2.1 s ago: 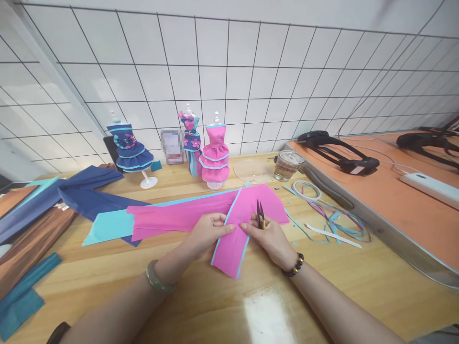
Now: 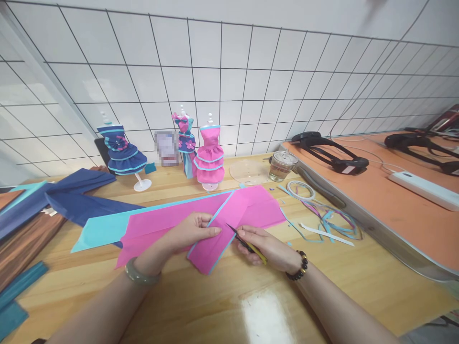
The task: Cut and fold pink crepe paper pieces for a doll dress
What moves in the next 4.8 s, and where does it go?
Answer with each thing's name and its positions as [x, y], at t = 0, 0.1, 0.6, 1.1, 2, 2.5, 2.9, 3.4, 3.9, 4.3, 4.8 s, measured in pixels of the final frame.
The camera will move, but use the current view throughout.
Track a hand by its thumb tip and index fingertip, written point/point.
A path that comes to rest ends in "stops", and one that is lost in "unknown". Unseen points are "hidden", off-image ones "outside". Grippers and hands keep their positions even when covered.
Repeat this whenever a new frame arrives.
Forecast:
pink crepe paper piece with blue edges: [215, 240] [215, 240] [216, 241] [216, 242] [218, 248] [218, 252] [218, 254] [217, 259] [217, 261] [218, 264] [189, 236]
yellow and black thread snips: [247, 244] [247, 244] [247, 244] [245, 242] [243, 240] [241, 238] [239, 237] [236, 236] [235, 237] [235, 236] [233, 257]
left hand: [222, 231]/[228, 230] [222, 231]/[228, 229] [224, 231]/[228, 233] [223, 232]/[227, 233] [228, 237]/[231, 238] [230, 238]/[235, 240] [230, 238]/[233, 241] [235, 240]/[235, 246] [233, 242]/[233, 247] [232, 243]/[230, 249] [204, 212]/[201, 214]
right hand: [239, 230]/[242, 244] [238, 231]/[243, 244] [238, 232]/[242, 243] [237, 231]/[244, 243] [236, 232]/[243, 245] [235, 232]/[242, 243] [235, 232]/[238, 244] [234, 233]/[236, 243] [234, 233]/[235, 244] [235, 231]/[239, 243] [229, 266]/[226, 264]

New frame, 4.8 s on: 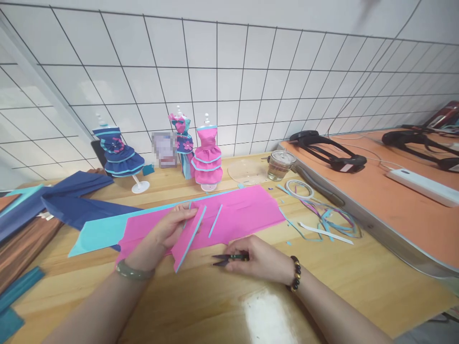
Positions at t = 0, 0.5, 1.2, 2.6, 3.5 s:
pink crepe paper piece with blue edges: [186, 238] [211, 231] [229, 237] [232, 233] [232, 235]
yellow and black thread snips: [232, 258] [235, 275] stops
left hand: [201, 213]/[198, 215] [214, 210]/[216, 210] [232, 224]/[235, 217] [232, 228]/[236, 226] [233, 230]/[237, 226]
right hand: [227, 268]/[225, 265] [226, 255]/[231, 260] [236, 231]/[234, 228] [238, 228]/[237, 225] [240, 226]/[236, 219]

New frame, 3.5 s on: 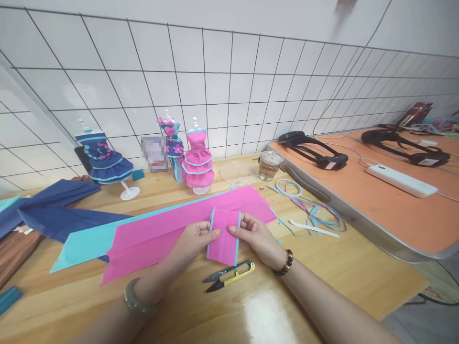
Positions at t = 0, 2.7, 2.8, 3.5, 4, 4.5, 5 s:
pink crepe paper piece with blue edges: [224, 237] [202, 214] [201, 214] [211, 223] [219, 235] stops
left hand: [225, 232]/[229, 228] [199, 213]/[199, 214] [198, 213]/[199, 213] [209, 221]/[209, 224] [218, 232]/[222, 231] stops

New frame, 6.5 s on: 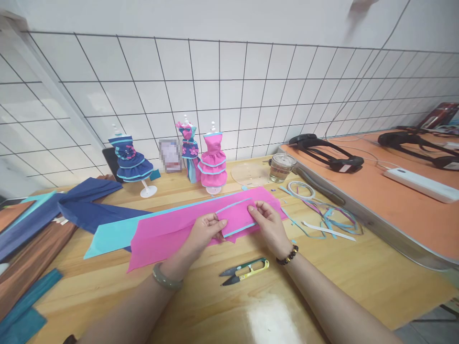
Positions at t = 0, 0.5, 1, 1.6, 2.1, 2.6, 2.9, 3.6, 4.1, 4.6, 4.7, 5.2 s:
pink crepe paper piece with blue edges: [235, 217] [233, 219] [233, 220] [232, 222] [235, 232] [231, 240] [233, 241] [233, 235] [235, 232] [240, 228] [241, 228] [234, 236]
left hand: [228, 222]/[221, 227] [227, 219]/[228, 219] [227, 219]/[228, 220] [228, 221]/[229, 216] [233, 229]/[237, 226] [234, 231]/[235, 237] [236, 233]/[237, 238] [235, 229]/[240, 230] [236, 232]/[241, 233] [237, 236]/[244, 235] [237, 239]/[244, 234] [233, 224]/[237, 227]
right hand: [250, 207]/[251, 207] [246, 209]/[247, 210] [247, 208]/[248, 211] [247, 209]/[247, 211] [244, 214]/[243, 214] [238, 220]/[236, 219] [239, 219]/[238, 221] [236, 224]/[236, 209] [238, 223]/[239, 204] [244, 219]/[244, 201] [243, 220]/[244, 201] [236, 228]/[236, 207]

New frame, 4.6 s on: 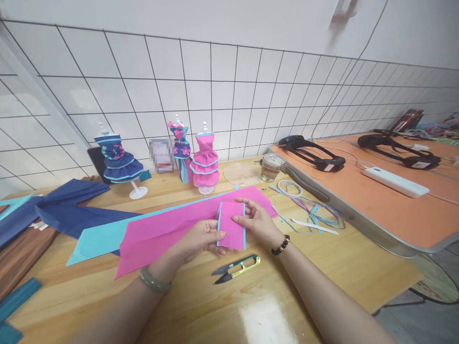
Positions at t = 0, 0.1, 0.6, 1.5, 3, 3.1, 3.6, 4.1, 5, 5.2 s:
pink crepe paper piece with blue edges: [232, 226] [233, 226] [226, 235] [228, 238] stops
left hand: [228, 235]/[236, 233] [229, 237]/[235, 232] [224, 223]/[229, 226] [226, 225]/[231, 225] [224, 223]/[226, 224] [224, 224]/[226, 225] [223, 223]/[227, 220] [219, 220]/[219, 216] [217, 220]/[217, 217] [217, 220]/[216, 218]
right hand: [235, 218]/[236, 200] [234, 219]/[235, 200] [228, 227]/[227, 206] [230, 222]/[228, 206] [231, 220]/[231, 204] [230, 221]/[229, 205] [232, 221]/[234, 218] [235, 218]/[235, 217] stops

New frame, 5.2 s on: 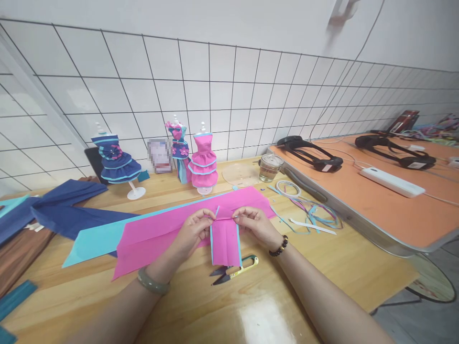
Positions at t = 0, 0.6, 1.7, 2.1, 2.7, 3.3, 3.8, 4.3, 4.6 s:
pink crepe paper piece with blue edges: [225, 242] [224, 241] [222, 237] [222, 233] [221, 239] [220, 254] [220, 229] [222, 223] [225, 219]
left hand: [215, 221]/[214, 219] [219, 223]/[214, 221] [218, 222]/[214, 217] [219, 222]/[215, 212] [223, 224]/[222, 215] [230, 237]/[228, 238] [225, 226]/[227, 224] [225, 222]/[227, 219] [225, 224]/[226, 222]
right hand: [235, 220]/[234, 217] [233, 223]/[232, 219] [232, 223]/[231, 218] [234, 221]/[231, 208] [232, 218]/[230, 217] [224, 229]/[221, 224] [231, 216]/[227, 206] [229, 222]/[229, 203] [232, 217]/[234, 200]

